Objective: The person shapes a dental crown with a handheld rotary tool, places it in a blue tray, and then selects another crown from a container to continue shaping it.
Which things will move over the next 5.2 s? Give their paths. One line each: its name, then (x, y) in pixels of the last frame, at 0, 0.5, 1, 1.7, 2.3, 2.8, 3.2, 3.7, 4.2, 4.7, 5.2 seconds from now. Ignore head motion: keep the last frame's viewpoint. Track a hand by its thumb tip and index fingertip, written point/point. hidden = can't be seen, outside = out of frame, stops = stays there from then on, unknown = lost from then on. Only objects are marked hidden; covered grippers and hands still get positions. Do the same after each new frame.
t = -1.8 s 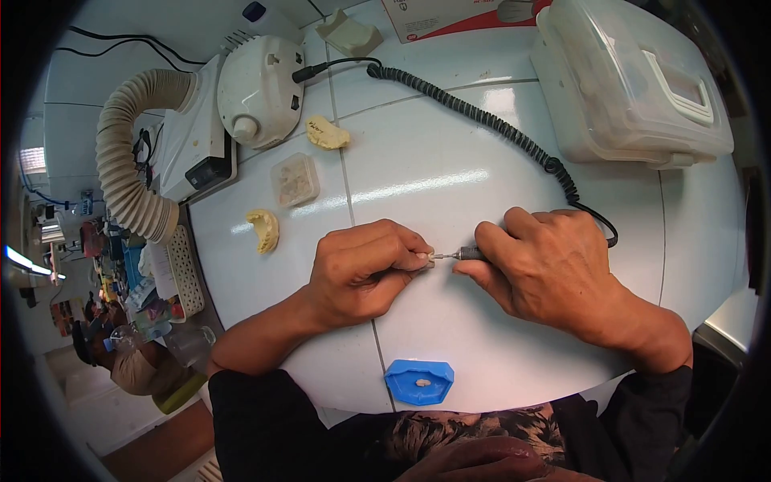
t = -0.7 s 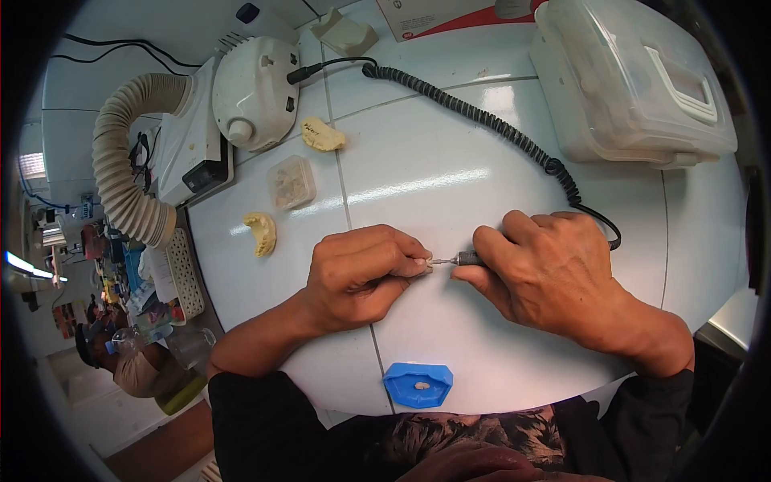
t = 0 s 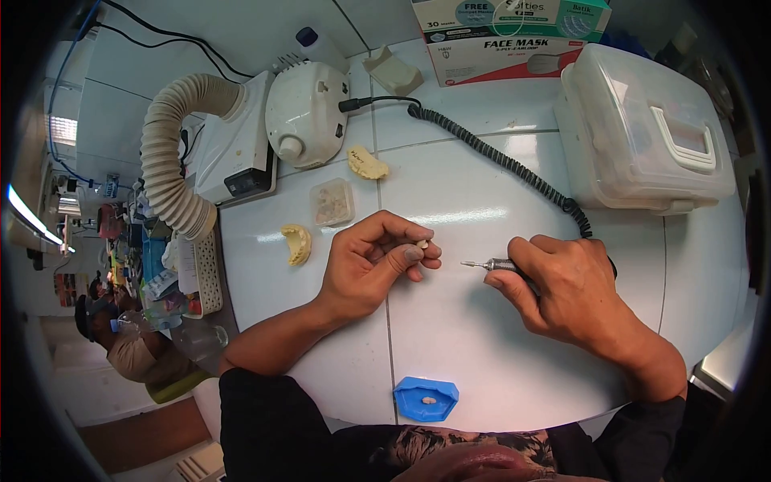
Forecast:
corded rotary tool handpiece: (502, 265) (498, 269) (496, 270) (498, 272) (492, 272) (490, 274) stops
small ivory dental crown: (423, 245) hidden hidden (436, 267) (444, 272) (448, 272) stops
left hand: (417, 251)/(424, 240) (395, 251)/(410, 244) (415, 261)/(419, 252) (429, 279)/(428, 262) (435, 278)/(446, 265) (439, 284)/(447, 267) (440, 286)/(444, 270) (443, 290)/(444, 284) stops
right hand: (490, 279)/(529, 275) (485, 284)/(526, 277) (484, 286)/(525, 278) (484, 286)/(525, 277) (478, 287)/(518, 279) (476, 289)/(517, 280) stops

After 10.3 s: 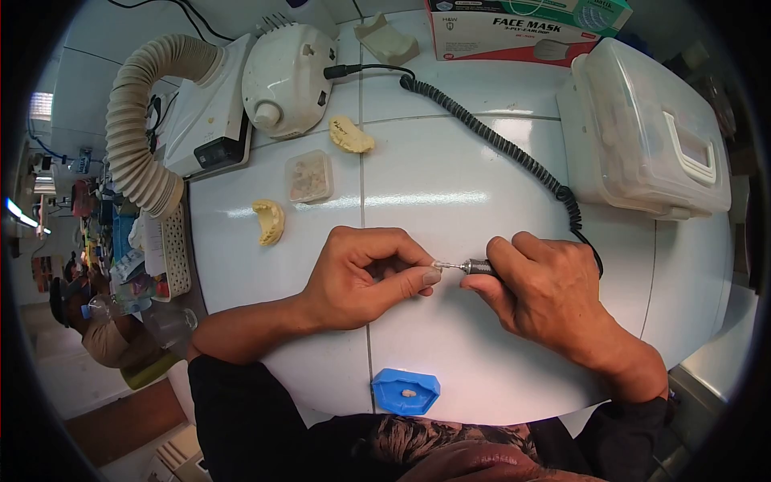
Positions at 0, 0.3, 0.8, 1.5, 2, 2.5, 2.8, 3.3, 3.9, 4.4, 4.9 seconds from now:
left hand: (428, 277)/(432, 275) (428, 278)/(432, 274) (429, 281)/(431, 275) (425, 280)/(423, 271) (426, 283)/(426, 269) (426, 286)/(433, 266) (425, 278)/(433, 259) (425, 273)/(433, 253) (425, 273)/(434, 252) (426, 277)/(428, 266) (425, 275)/(426, 271)

